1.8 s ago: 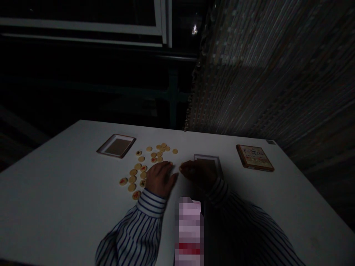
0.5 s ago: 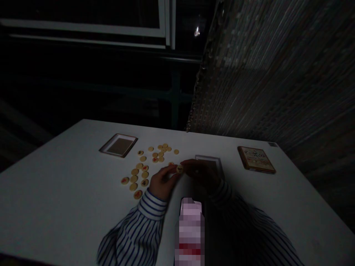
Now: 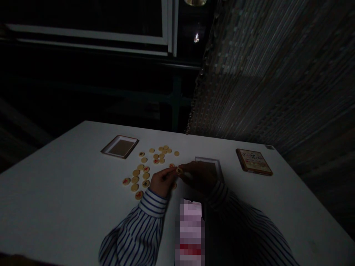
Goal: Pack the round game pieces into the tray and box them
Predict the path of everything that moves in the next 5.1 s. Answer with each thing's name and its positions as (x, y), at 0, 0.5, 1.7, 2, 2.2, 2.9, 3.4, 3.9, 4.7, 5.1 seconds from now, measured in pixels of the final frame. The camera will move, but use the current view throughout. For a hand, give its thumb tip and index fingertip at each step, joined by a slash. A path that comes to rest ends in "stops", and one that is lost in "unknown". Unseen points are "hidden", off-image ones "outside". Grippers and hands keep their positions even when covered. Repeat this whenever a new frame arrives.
round wooden game piece: (179, 170) (177, 172) (181, 167) (182, 166) (181, 165) (180, 165) (179, 166) (179, 167) (184, 169) (191, 165)
left hand: (177, 173)/(178, 169) (165, 168)/(167, 164) (173, 173)/(174, 166) (174, 173)/(175, 167) (176, 173)/(176, 167) (178, 173)/(177, 165) (177, 171)/(176, 166) (178, 169)/(177, 167) (184, 172)/(183, 169) (190, 166)/(190, 162)
right hand: (181, 174)/(179, 170) (178, 175)/(178, 171) (187, 168)/(186, 169) (185, 167)/(185, 167) (183, 166)/(182, 165) (182, 167)/(179, 168) (182, 167)/(180, 169) (182, 168)/(180, 167) (189, 171)/(184, 166) (195, 169)/(189, 163)

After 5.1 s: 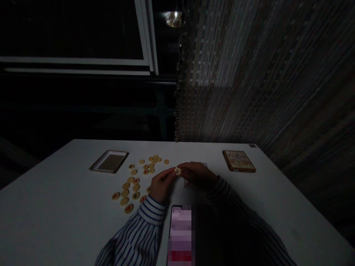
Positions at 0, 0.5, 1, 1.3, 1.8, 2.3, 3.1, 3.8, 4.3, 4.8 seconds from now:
round wooden game piece: (177, 171) (184, 170) (187, 171) (187, 173) hidden hidden hidden hidden hidden hidden
left hand: (176, 173)/(177, 168) (182, 171)/(183, 168) (183, 177)/(183, 172) (183, 183)/(185, 176) (187, 186)/(187, 180) (186, 185)/(187, 181) (186, 185)/(187, 181) (186, 186)/(188, 180) (186, 186)/(188, 181) (184, 182)/(185, 176)
right hand: (181, 174)/(176, 169) (184, 174)/(182, 169) (188, 174)/(186, 170) (189, 174)/(191, 176) (189, 175)/(192, 176) (189, 176)/(191, 177) (188, 181)/(190, 178) (188, 180)/(191, 178) (188, 180)/(191, 179) (191, 173)/(189, 169)

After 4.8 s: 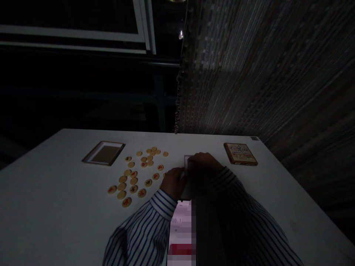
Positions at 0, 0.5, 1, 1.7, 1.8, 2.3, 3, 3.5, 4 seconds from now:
round wooden game piece: (165, 175) hidden hidden (167, 175) (166, 175) (168, 171) (173, 172) (177, 172) (182, 165)
left hand: (185, 176)/(185, 169) (169, 164)/(168, 158) (167, 175)/(164, 168) (168, 178)/(165, 173) (168, 177)/(165, 173) (169, 173)/(167, 167) (178, 175)/(172, 171) (181, 173)/(177, 171) (186, 166)/(182, 164)
right hand: (192, 166)/(190, 161) (194, 157)/(190, 154) (190, 162)/(185, 157) (187, 165)/(183, 160) (187, 165)/(183, 160) (188, 165)/(183, 160) (191, 167)/(188, 162) (193, 166)/(189, 161) (195, 164)/(190, 159)

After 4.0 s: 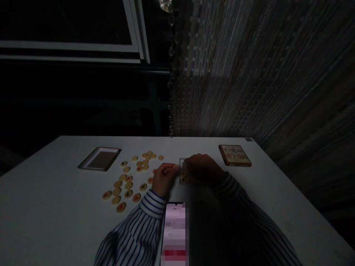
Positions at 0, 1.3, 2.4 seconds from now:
left hand: (179, 169)/(176, 167) (176, 171)/(177, 169) (178, 178)/(181, 173)
right hand: (189, 167)/(184, 162) (185, 173)/(188, 169) (188, 174)/(190, 172)

